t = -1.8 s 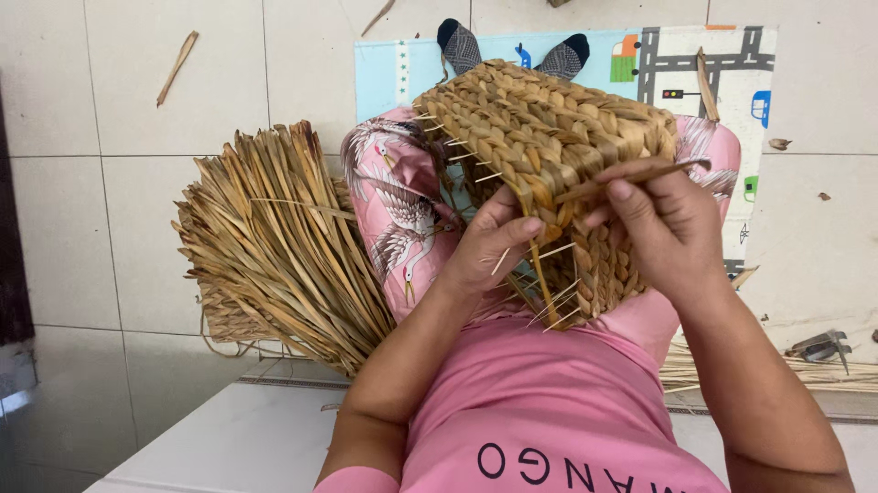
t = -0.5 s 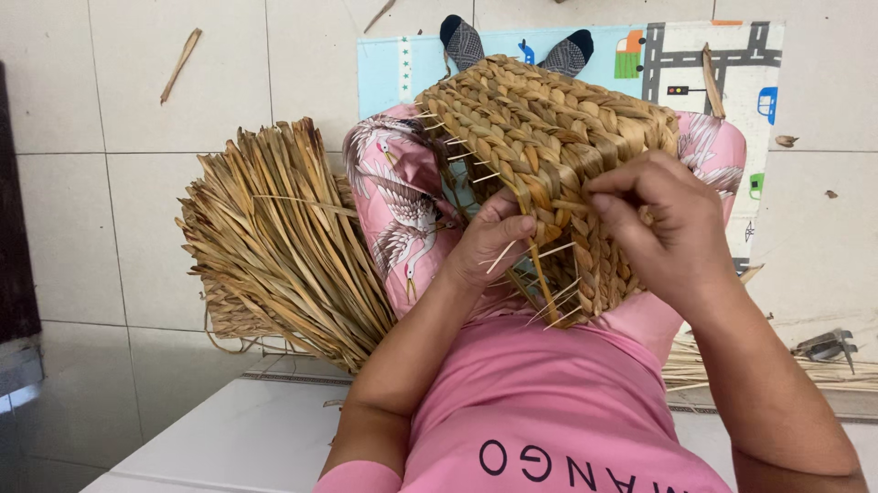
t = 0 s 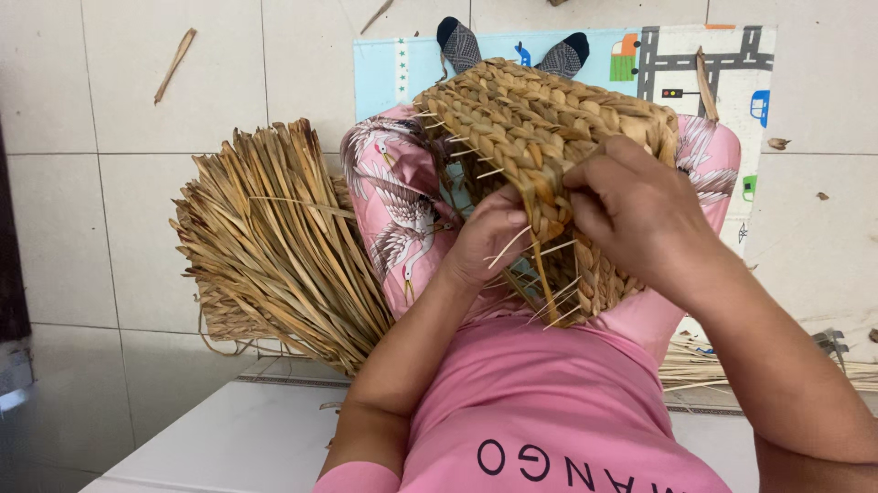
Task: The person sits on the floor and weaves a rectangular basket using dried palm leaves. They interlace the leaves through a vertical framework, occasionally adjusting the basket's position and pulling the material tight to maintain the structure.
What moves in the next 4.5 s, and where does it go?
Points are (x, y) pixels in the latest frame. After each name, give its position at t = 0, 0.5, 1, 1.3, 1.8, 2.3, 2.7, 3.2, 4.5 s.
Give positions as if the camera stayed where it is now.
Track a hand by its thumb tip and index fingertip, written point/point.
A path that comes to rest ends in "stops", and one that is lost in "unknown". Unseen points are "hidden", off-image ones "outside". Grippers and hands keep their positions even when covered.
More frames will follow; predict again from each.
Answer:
woven rectangular basket: (549, 178) (548, 179) (548, 178) (547, 179) (552, 184) (552, 185) (551, 184) (564, 189) (709, 117)
left hand: (525, 218)/(547, 184) (539, 192)/(544, 185) (538, 188)/(545, 181) (538, 187)/(543, 178) (521, 199)/(527, 198) (542, 194)/(540, 175) (535, 172)/(530, 152) (480, 224)/(480, 210) (632, 296)/(605, 217)
right hand: (575, 197)/(575, 180) (574, 188)/(599, 183) (572, 191)/(586, 181) (569, 197)/(571, 179) (588, 159)/(594, 154) (586, 185)/(578, 148) (558, 191)/(555, 166) (550, 179)/(582, 114) (814, 138)/(836, 109)

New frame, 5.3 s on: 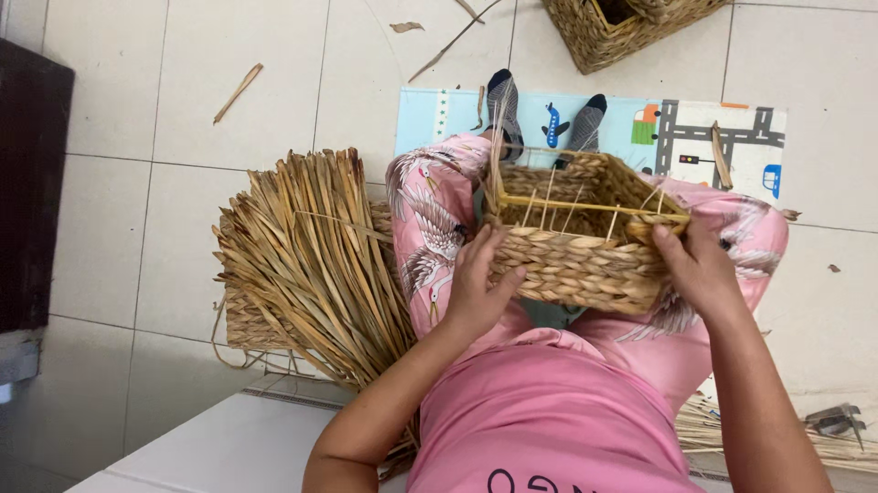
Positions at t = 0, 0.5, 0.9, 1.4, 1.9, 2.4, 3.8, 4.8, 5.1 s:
left hand: (524, 271)/(502, 229) (551, 306)/(550, 238) (556, 290)/(588, 309) (570, 291)/(597, 317) (597, 364)/(636, 272) (615, 344)/(632, 312) (587, 325)/(601, 284) (532, 279)/(536, 220) (527, 278)/(558, 228)
right hand: (657, 227)/(676, 207) (561, 303)/(612, 224) (534, 321)/(545, 274) (552, 292)/(549, 274) (574, 336)/(556, 256) (573, 284)/(541, 299) (555, 287)/(532, 281) (569, 276)/(560, 263) (556, 287)/(547, 289)

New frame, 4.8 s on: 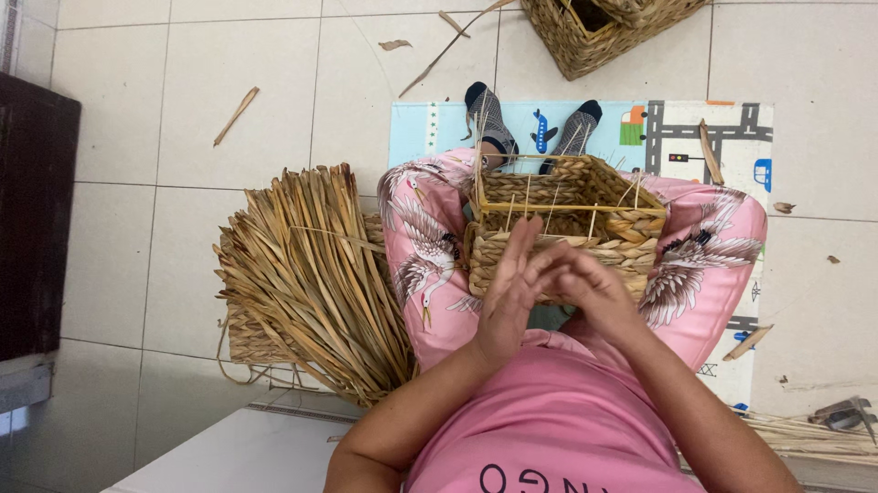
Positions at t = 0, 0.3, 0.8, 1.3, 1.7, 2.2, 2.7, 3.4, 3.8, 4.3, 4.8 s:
left hand: (520, 275)/(524, 219) (515, 275)/(545, 227) (515, 271)/(543, 229) (542, 272)/(556, 242) (561, 263)/(579, 247) (561, 264)/(581, 259) (547, 255)/(554, 261) (337, 209)/(335, 168) (287, 204)/(289, 210) (341, 279)/(336, 251) (327, 264)/(312, 263)
right hand: (561, 274)/(552, 262) (549, 286)/(541, 288) (556, 276)/(540, 273) (568, 268)/(561, 266) (586, 249)/(585, 251) (569, 240)/(575, 252) (557, 254)/(556, 249) (561, 266)/(560, 261) stops

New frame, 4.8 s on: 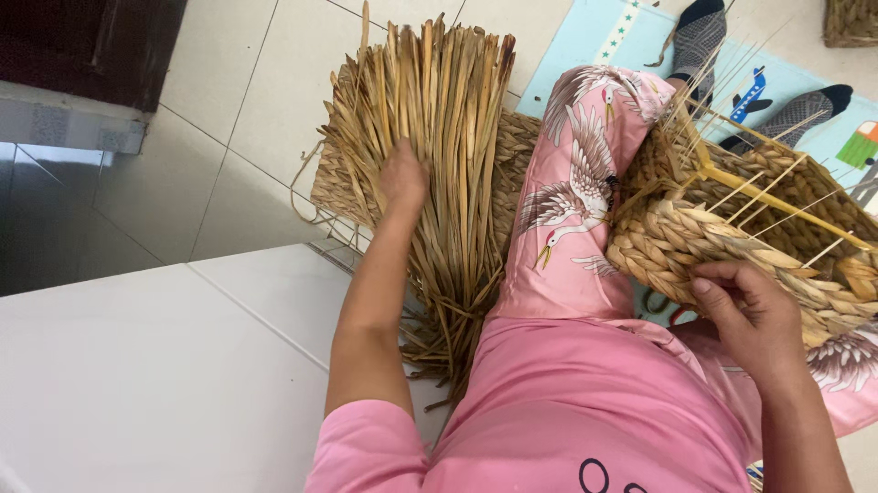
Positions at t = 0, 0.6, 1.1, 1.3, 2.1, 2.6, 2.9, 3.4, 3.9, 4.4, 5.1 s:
woven rectangular basket: (748, 229) (748, 229) (748, 229) (748, 229) (749, 240) (745, 240) (744, 242) (748, 243) stops
long dried palm leaf strip: hidden (414, 86) (726, 260) (716, 263) (877, 405) (750, 355) (743, 345) (763, 344) (869, 321) outside outside
left hand: (425, 163)/(411, 155) (423, 131)/(432, 129) (624, 266)/(641, 244) (540, 223)/(546, 220) (713, 285)/(718, 271) (698, 230)/(704, 223) (678, 224)/(689, 210) (706, 243)/(705, 231) (650, 233)/(649, 227) (638, 259)/(637, 253) (631, 237)/(628, 232)
right hand: (698, 286)/(699, 273) (705, 276)/(702, 268) (824, 252)/(829, 246) (860, 286)/(869, 282) (778, 288)/(785, 284) (727, 251)/(735, 220) (723, 253)/(727, 225) (729, 253)/(731, 228) (721, 240)/(737, 241) (732, 252)/(740, 247) (735, 259)/(741, 253)

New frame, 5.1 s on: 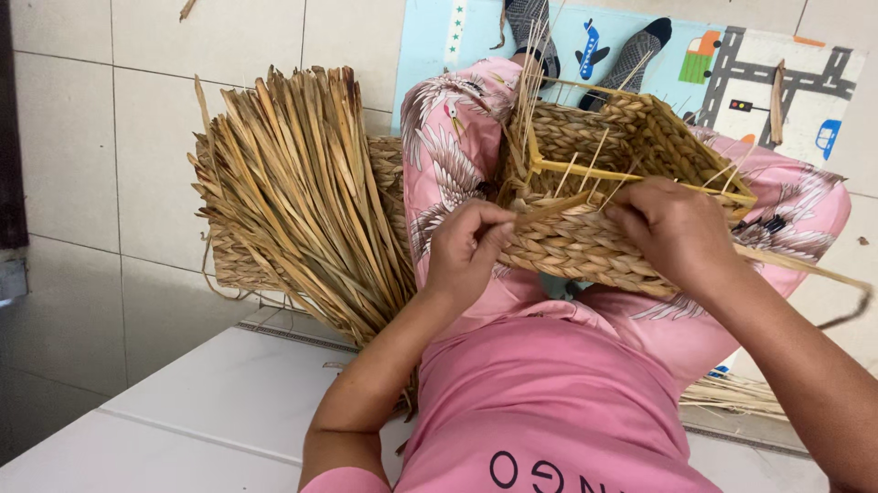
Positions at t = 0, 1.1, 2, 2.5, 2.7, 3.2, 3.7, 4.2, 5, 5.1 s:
long dried palm leaf strip: (748, 253) (644, 298) (626, 303) (622, 306) (627, 305) (615, 308) (617, 288) (499, 149) (460, 174) (457, 177)
left hand: (512, 225)/(509, 221) (546, 289)/(541, 283) (601, 174)/(586, 168) (569, 226)/(573, 199) (581, 222)/(587, 197) (564, 203)/(568, 195) (599, 274)/(589, 263) (540, 201)/(549, 162) (538, 183)/(535, 178) (533, 187)/(531, 178)
right hand: (612, 212)/(617, 204) (629, 245)/(601, 223) (621, 249)/(604, 238) (617, 243)/(596, 223) (619, 251)/(607, 236) (608, 243)/(598, 231) (584, 207)/(587, 196) (594, 216)/(581, 196) (588, 181)/(595, 176) (599, 179)/(610, 168)

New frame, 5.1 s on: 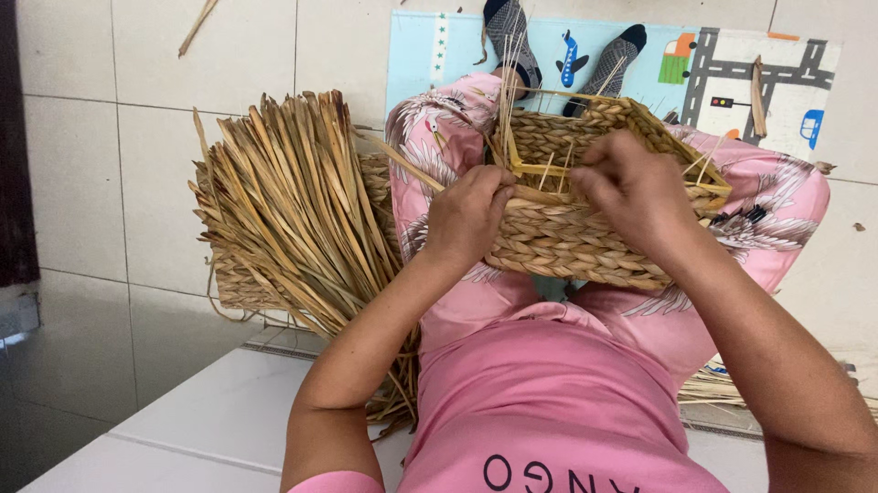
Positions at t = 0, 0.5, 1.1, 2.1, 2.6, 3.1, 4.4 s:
long dried palm leaf strip: (436, 183) (431, 187) (409, 271) (411, 246) (465, 254) (479, 257) (469, 269)
left hand: (511, 189)/(508, 181) (513, 191)/(511, 183) (513, 219)/(512, 212) (505, 195)/(498, 189) (492, 210)/(500, 173) (496, 234)/(486, 217) (361, 209)/(353, 212)
right hand: (573, 177)/(584, 166) (572, 192)/(576, 182) (549, 203)/(557, 196) (543, 206)/(536, 193) (551, 192)/(545, 163) (564, 190)/(561, 169) (557, 207)/(553, 188)

